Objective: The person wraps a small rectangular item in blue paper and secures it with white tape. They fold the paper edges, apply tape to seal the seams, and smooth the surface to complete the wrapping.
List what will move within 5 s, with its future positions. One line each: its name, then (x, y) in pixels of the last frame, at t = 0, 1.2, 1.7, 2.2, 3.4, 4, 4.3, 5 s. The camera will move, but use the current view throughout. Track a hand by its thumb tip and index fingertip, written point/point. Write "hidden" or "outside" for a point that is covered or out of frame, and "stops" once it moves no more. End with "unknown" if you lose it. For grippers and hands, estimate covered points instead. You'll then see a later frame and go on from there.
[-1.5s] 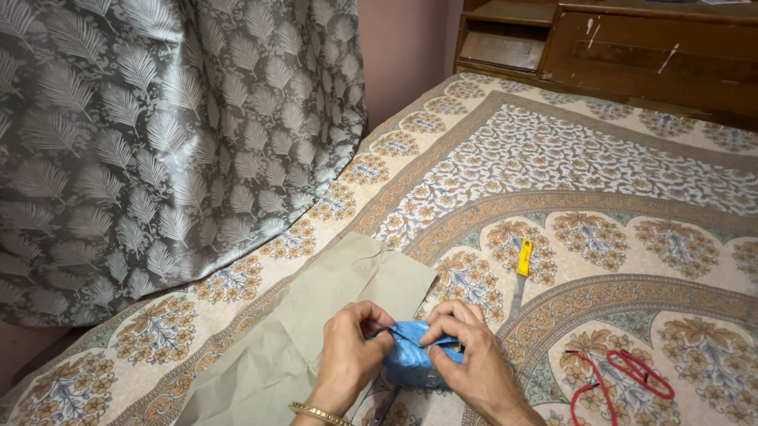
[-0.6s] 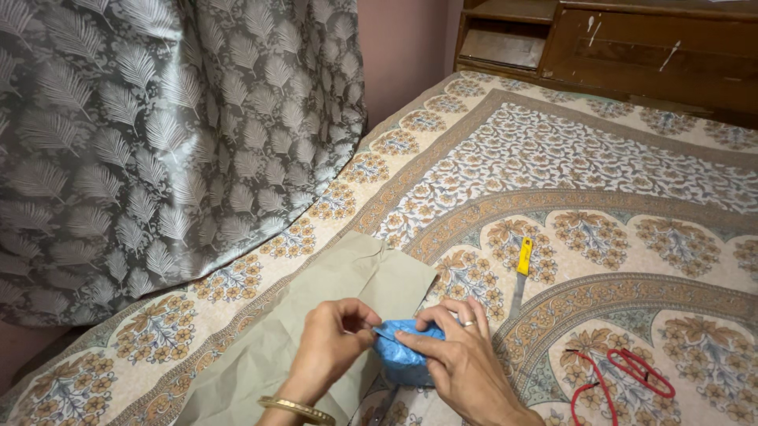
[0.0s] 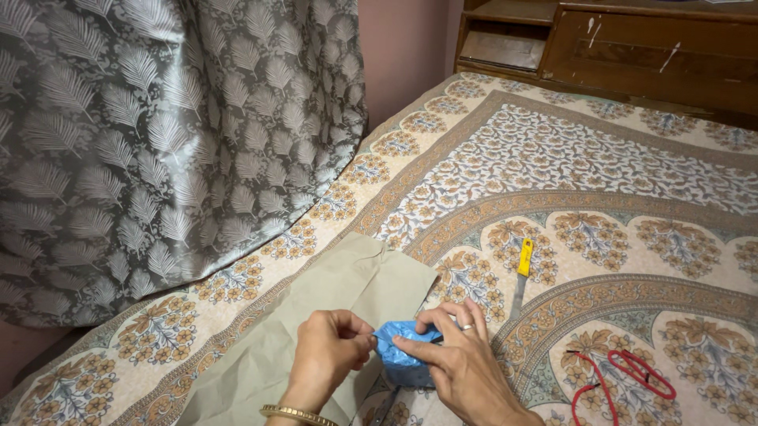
left hand: (373, 339)/(369, 339) (383, 344)/(371, 333) (383, 344)/(377, 338) (388, 344)/(388, 333) (403, 371)/(400, 337) (382, 361)/(384, 325) (392, 388)/(386, 324) (384, 337)/(383, 333)
right hand: (435, 362)/(395, 342) (434, 351)/(410, 321) (432, 351)/(411, 315) (431, 350)/(413, 320) (434, 353)/(411, 331) (436, 360)/(407, 340) (435, 355)/(411, 330) (438, 362)/(405, 344)

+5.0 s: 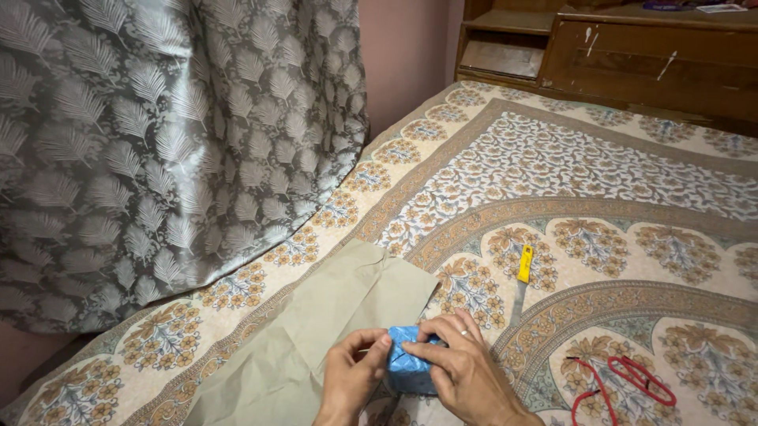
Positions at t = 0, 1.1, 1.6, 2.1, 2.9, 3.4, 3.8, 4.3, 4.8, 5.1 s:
left hand: (386, 341)/(385, 337) (393, 317)/(384, 338) (394, 355)/(392, 336) (400, 329)/(391, 336) (390, 326)/(385, 343) (394, 331)/(387, 344) (396, 335)/(385, 338) (402, 335)/(403, 326) (401, 340)/(395, 317) (402, 341)/(396, 317)
right hand: (439, 366)/(407, 348) (437, 364)/(410, 343) (438, 362)/(411, 341) (437, 363)/(412, 342) (435, 365)/(409, 343) (437, 367)/(408, 344) (438, 366)/(409, 343) (439, 362)/(413, 342) (438, 357)/(416, 342) (463, 326)/(449, 311)

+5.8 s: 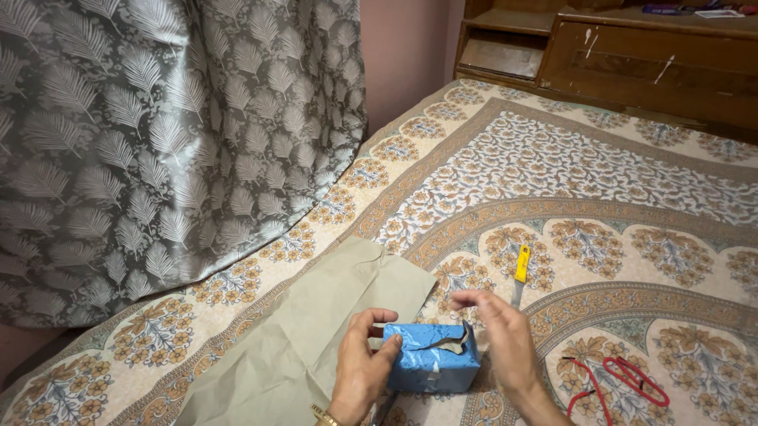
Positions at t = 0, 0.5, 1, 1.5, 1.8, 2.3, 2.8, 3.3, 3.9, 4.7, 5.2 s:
small box wrapped in blue paper: (430, 359) (429, 357) (427, 359) (426, 356) (424, 358) (428, 397) (434, 384) (417, 393) (420, 388) (433, 377) (438, 378)
small roll of white tape: hidden hidden hidden hidden hidden (354, 363) (385, 339) (381, 337) (388, 351) (395, 336) (396, 339)
left hand: (397, 339)/(392, 319) (398, 338)/(390, 315) (398, 339)/(390, 314) (418, 386)/(410, 368) outside/(428, 405) (358, 376)/(361, 348) (384, 359)/(383, 326) (381, 341)/(380, 314) (393, 360)/(395, 329) (398, 351)/(396, 319) (401, 351)/(394, 319)
right hand: (482, 300)/(458, 303) (430, 336)/(421, 309) (435, 358)/(409, 298) (437, 347)/(408, 313) (440, 343)/(410, 323) (422, 370)/(409, 356) (406, 364)/(413, 348) (401, 357)/(405, 341) (395, 367)/(407, 353) (410, 338)/(412, 336) (407, 351)/(413, 340)

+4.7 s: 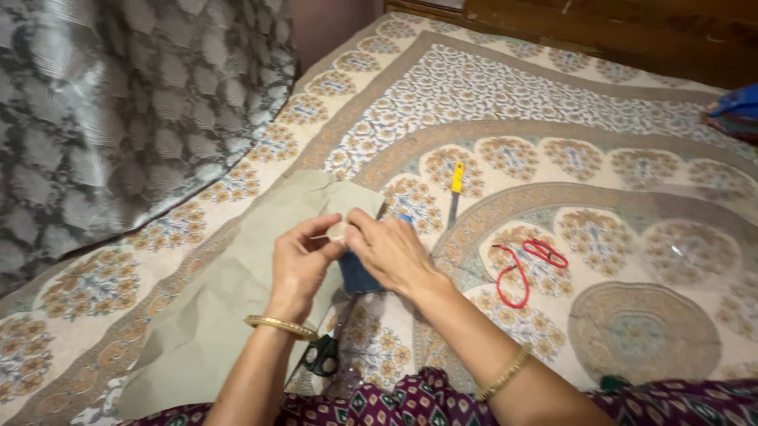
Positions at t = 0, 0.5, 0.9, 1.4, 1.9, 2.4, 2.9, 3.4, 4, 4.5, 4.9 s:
small roll of white tape: (339, 231) (340, 233) (343, 235) (345, 236) (347, 238) (347, 237) (346, 241) (343, 241) stops
left hand: (343, 244)/(339, 219) (346, 244)/(337, 220) (347, 248)/(342, 223) (351, 246)/(341, 225) (354, 250)/(342, 228) (352, 248)/(345, 226) (348, 254)/(343, 231) (346, 255)/(340, 229) (344, 255)/(344, 230) (339, 254)/(338, 226) (346, 256)/(347, 232)
right hand: (352, 227)/(355, 228) (350, 239)/(355, 231) (358, 241)/(357, 232) (358, 240)/(366, 227) (359, 238)/(366, 234) (362, 236)/(369, 232) (362, 236)/(368, 235) (353, 244)/(359, 236) (361, 234)/(369, 236) (352, 244)/(362, 234) (358, 242)/(366, 245)

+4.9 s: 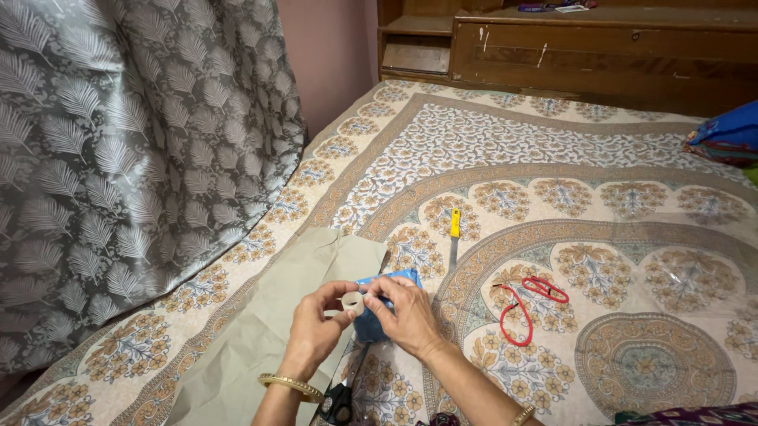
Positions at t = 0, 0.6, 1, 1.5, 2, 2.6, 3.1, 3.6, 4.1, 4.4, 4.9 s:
small roll of white tape: (353, 303) (349, 305) (354, 306) (356, 306) (366, 311) (365, 315) (344, 307) (354, 311) (356, 310) (359, 310) (338, 318)
left hand: (356, 311)/(356, 288) (349, 314)/(354, 291) (346, 310)/(353, 289) (364, 312)/(356, 292) (363, 322)/(356, 293) (373, 325)/(361, 307) (349, 312)/(340, 303) (358, 318)/(352, 300) (359, 319)/(355, 302) (363, 314)/(353, 300) (337, 315)/(334, 307)
right hand: (366, 298)/(374, 300) (366, 301)/(368, 293) (366, 313)/(366, 298) (366, 308)/(367, 298) (367, 310)/(367, 302) (367, 304)/(368, 301) (372, 313)/(370, 301) (367, 310)/(368, 303) (368, 303)/(370, 302) (369, 297)/(373, 299) (373, 292)/(373, 297)

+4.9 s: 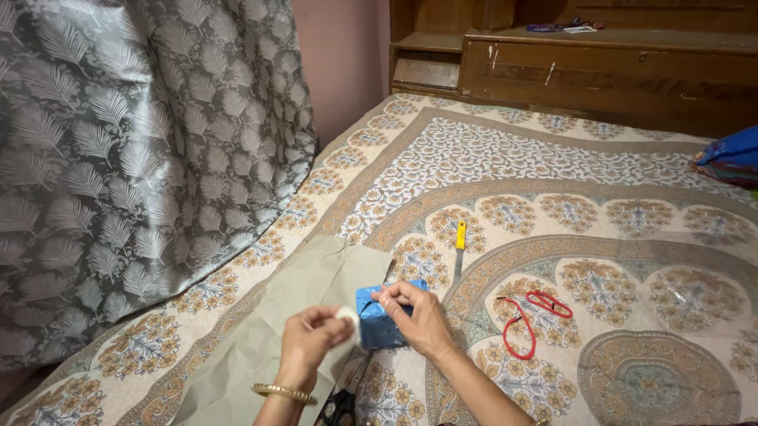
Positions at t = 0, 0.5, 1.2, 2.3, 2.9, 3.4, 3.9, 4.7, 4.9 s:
small roll of white tape: (347, 323) (374, 389) stops
short strip of tape: (378, 297) (377, 300) (375, 305) (368, 305) (347, 296) (353, 297) (358, 302) stops
left hand: (345, 321)/(342, 313) (367, 349)/(359, 349) (372, 305)/(374, 306) (357, 299)/(360, 308) (335, 292)/(339, 295) (342, 295)/(346, 297) (347, 300)/(350, 306) (343, 289)/(342, 286) (354, 292)/(351, 286)
right hand: (382, 299)/(382, 305) (379, 307)/(383, 299) (373, 306)/(382, 297) (369, 312)/(379, 299) (375, 315)/(369, 285) (376, 315)/(378, 274) (375, 316)/(369, 286) (374, 315)/(371, 300) (375, 319)/(370, 302)

